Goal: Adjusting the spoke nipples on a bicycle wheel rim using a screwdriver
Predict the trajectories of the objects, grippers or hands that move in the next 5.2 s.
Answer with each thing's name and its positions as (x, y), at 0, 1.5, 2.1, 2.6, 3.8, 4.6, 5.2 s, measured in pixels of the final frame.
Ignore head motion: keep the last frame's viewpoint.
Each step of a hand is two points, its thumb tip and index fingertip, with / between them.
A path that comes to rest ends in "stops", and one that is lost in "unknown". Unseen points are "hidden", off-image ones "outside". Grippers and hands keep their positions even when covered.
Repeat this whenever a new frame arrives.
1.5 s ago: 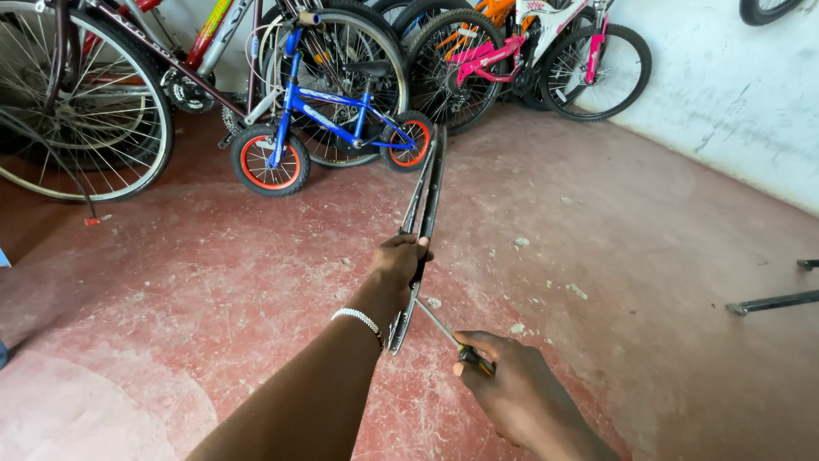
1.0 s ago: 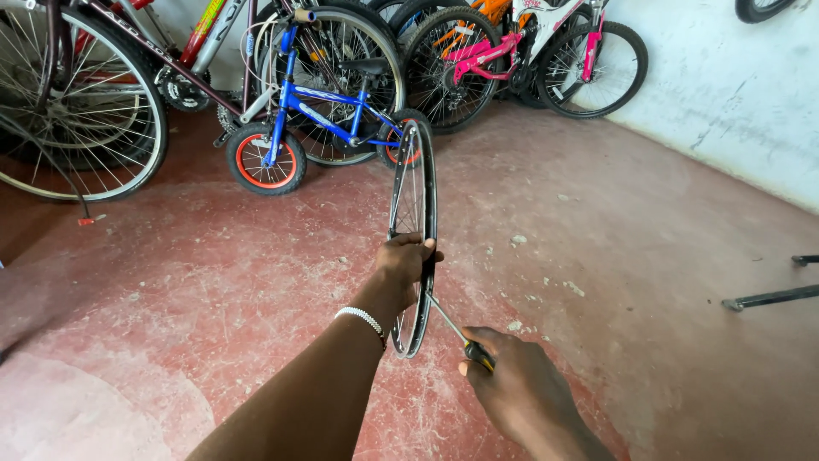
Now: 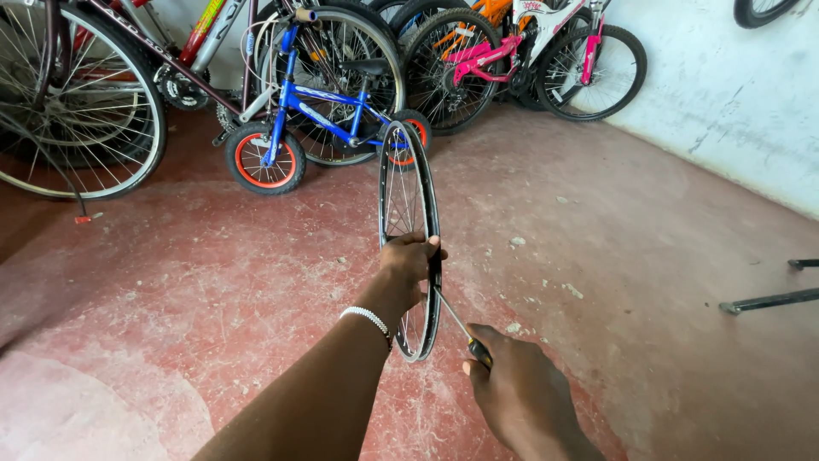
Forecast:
black and silver spoked wheel rim: (409, 239) (393, 239) (405, 242) (437, 238) (395, 251) (368, 250) (366, 252)
screwdriver with black and yellow handle: (477, 347) (490, 335) (484, 340) (464, 356) (456, 356) (446, 345) (444, 347)
left hand: (434, 238)/(434, 239) (424, 229)/(435, 240) (440, 240)/(446, 260) (444, 249)/(449, 238) (408, 207)/(408, 202) (400, 245)/(398, 265) (395, 251)/(392, 255)
right hand: (479, 371)/(471, 339) (490, 347)/(504, 361) (491, 329)/(460, 347) (474, 364)/(457, 358) (459, 369)/(454, 360) (448, 359)/(446, 343) (447, 363)/(442, 342)

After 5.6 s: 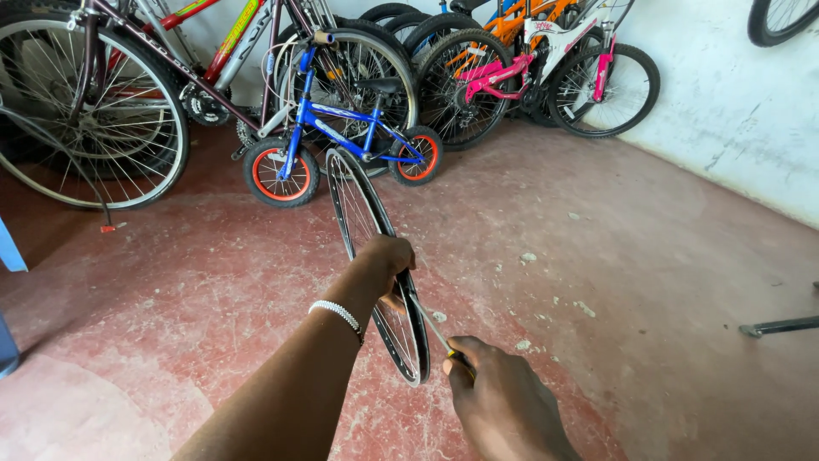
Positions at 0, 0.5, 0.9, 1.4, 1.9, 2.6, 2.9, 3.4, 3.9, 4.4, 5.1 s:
black and silver spoked wheel rim: (377, 265) (377, 265) (378, 264) (387, 263) (375, 262) (373, 261) (383, 266) (436, 314) (439, 312) stops
screwdriver with black and yellow handle: (456, 357) (455, 355) (460, 350) (470, 354) (478, 338) (486, 322) (529, 271) (573, 176) (583, 175) stops
left hand: (408, 263)/(407, 268) (409, 264)/(409, 267) (409, 263)/(409, 265) (426, 267)/(425, 271) (414, 258)/(414, 263) (417, 256)/(420, 261) (431, 240)/(432, 253) (466, 226)/(469, 247) (471, 227)/(482, 245) stops
right hand: (457, 371)/(454, 354) (454, 362)/(447, 348) (461, 361)/(458, 349) (469, 345)/(459, 342) (476, 375)/(491, 358) (497, 323)/(508, 331) (549, 283)/(565, 253) (590, 135)/(624, 82) (596, 130)/(636, 83) (602, 134)/(638, 78) (620, 142)/(620, 83)

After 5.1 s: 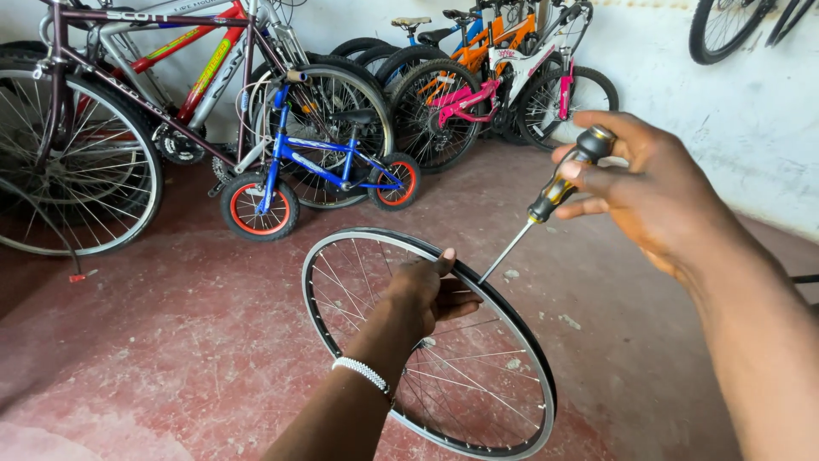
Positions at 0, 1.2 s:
black and silver spoked wheel rim: (429, 342) (397, 293)
screwdriver with black and yellow handle: (545, 205) (485, 342)
left hand: (449, 254)/(459, 271) (418, 272)/(422, 274)
right hand: (574, 172)/(570, 119) (524, 366)/(511, 357)

